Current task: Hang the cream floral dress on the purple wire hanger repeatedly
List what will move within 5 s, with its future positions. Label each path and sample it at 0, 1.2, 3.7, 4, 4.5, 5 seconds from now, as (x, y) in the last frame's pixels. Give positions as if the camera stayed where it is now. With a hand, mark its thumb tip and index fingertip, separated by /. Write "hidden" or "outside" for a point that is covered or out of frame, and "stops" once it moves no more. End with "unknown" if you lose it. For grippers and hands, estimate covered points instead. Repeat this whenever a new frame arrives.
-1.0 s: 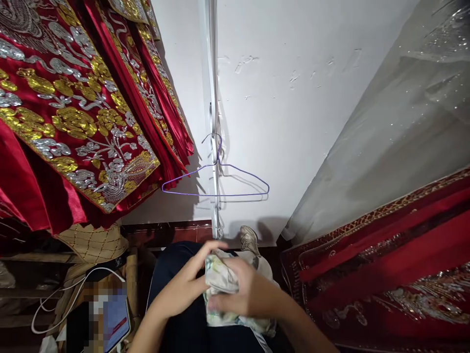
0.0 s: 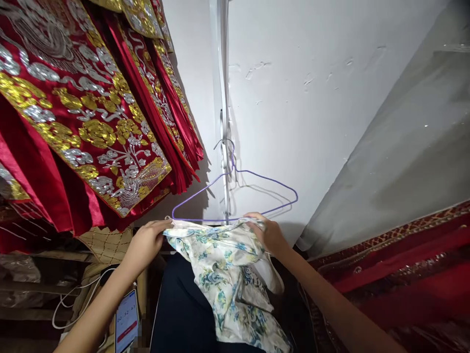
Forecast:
cream floral dress: (228, 270) (226, 269) (269, 265) (242, 299) (236, 251) (244, 246)
purple wire hanger: (235, 191) (235, 191) (226, 181) (192, 251) (218, 182) (225, 190)
left hand: (161, 233)/(172, 229) (156, 223)/(165, 226) (211, 202)/(216, 194) (200, 278)/(211, 266) (171, 209)/(174, 196) (233, 235)/(226, 232)

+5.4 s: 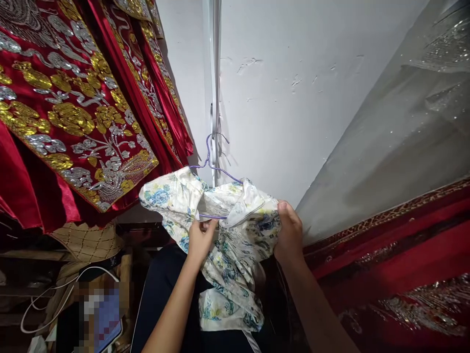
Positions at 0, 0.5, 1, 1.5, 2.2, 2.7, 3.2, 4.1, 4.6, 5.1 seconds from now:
cream floral dress: (228, 245) (226, 243) (219, 236) (220, 240) (229, 235) (227, 250) (236, 248) (219, 284) (229, 265) (231, 287)
left hand: (215, 219)/(212, 228) (214, 251)/(216, 250) (211, 255)/(210, 249) (212, 263)/(207, 258) (197, 171)/(174, 168) (214, 199)/(203, 193) (214, 219)/(198, 198) (194, 246)/(198, 244) (248, 295)/(253, 281) (222, 270)/(214, 280)
right hand: (281, 205)/(272, 205) (249, 249)/(248, 254) (215, 260)/(216, 260) (214, 264)/(214, 266) (230, 254)/(231, 260) (217, 197)/(217, 203) (317, 188)/(312, 201) (222, 254)/(209, 258) (243, 253)/(239, 261) (248, 294)/(260, 303)

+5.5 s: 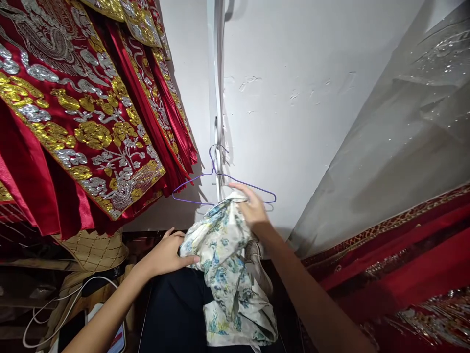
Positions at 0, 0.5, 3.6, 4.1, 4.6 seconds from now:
cream floral dress: (228, 263) (231, 269) (250, 241) (197, 304) (239, 242)
purple wire hanger: (220, 184) (220, 184) (217, 170) (160, 249) (242, 179)
left hand: (198, 257)/(190, 253) (162, 234)/(162, 234) (193, 182)/(194, 186) (180, 184)/(188, 206) (180, 231)/(205, 232)
right hand: (238, 202)/(230, 193) (251, 228)/(254, 228) (308, 180)/(279, 174) (235, 232)/(229, 213) (300, 202)/(289, 203)

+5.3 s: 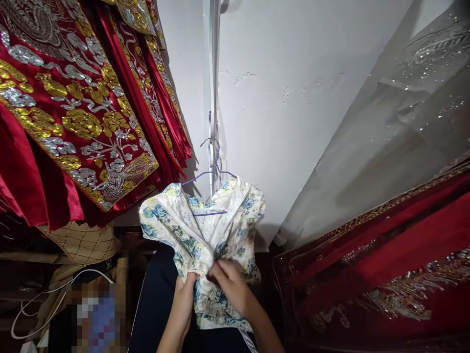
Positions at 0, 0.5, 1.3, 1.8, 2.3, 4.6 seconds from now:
cream floral dress: (211, 240) (205, 246) (209, 242) (220, 246) (207, 249) (232, 275)
left hand: (196, 271)/(193, 262) (189, 276)/(170, 268) (213, 286)/(215, 289) (212, 204)/(216, 192) (146, 218)/(149, 221) (175, 245)/(181, 243)
right hand: (216, 263)/(220, 276) (221, 264)/(221, 279) (228, 193)/(221, 197) (222, 200)/(218, 214) (217, 251)/(218, 264) (239, 242)/(234, 237)

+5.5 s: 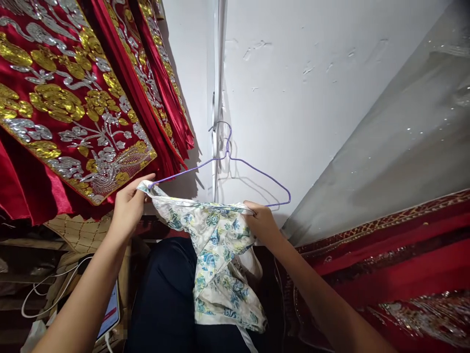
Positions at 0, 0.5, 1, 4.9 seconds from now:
cream floral dress: (222, 255) (217, 252) (209, 248) (212, 230)
purple wire hanger: (226, 179) (226, 179) (226, 179) (212, 154)
left hand: (150, 183)/(155, 176) (139, 187)/(141, 183) unknown
right hand: (246, 213)/(255, 217) (240, 212)/(250, 216) (238, 215)/(249, 219) (288, 165)/(277, 167)

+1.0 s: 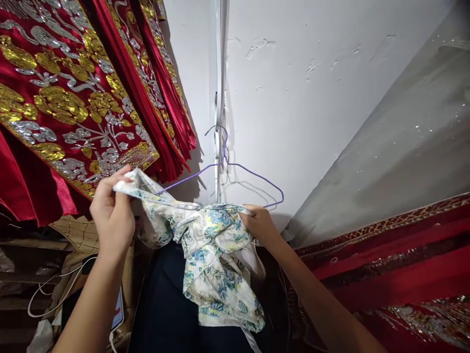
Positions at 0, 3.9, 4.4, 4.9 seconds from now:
cream floral dress: (213, 250) (215, 231) (225, 252) (210, 242)
purple wire hanger: (224, 183) (215, 154) (215, 182) (215, 182)
right hand: (242, 216)/(253, 220) (293, 165)/(281, 168) (261, 246)/(258, 250) (225, 249)/(224, 261)

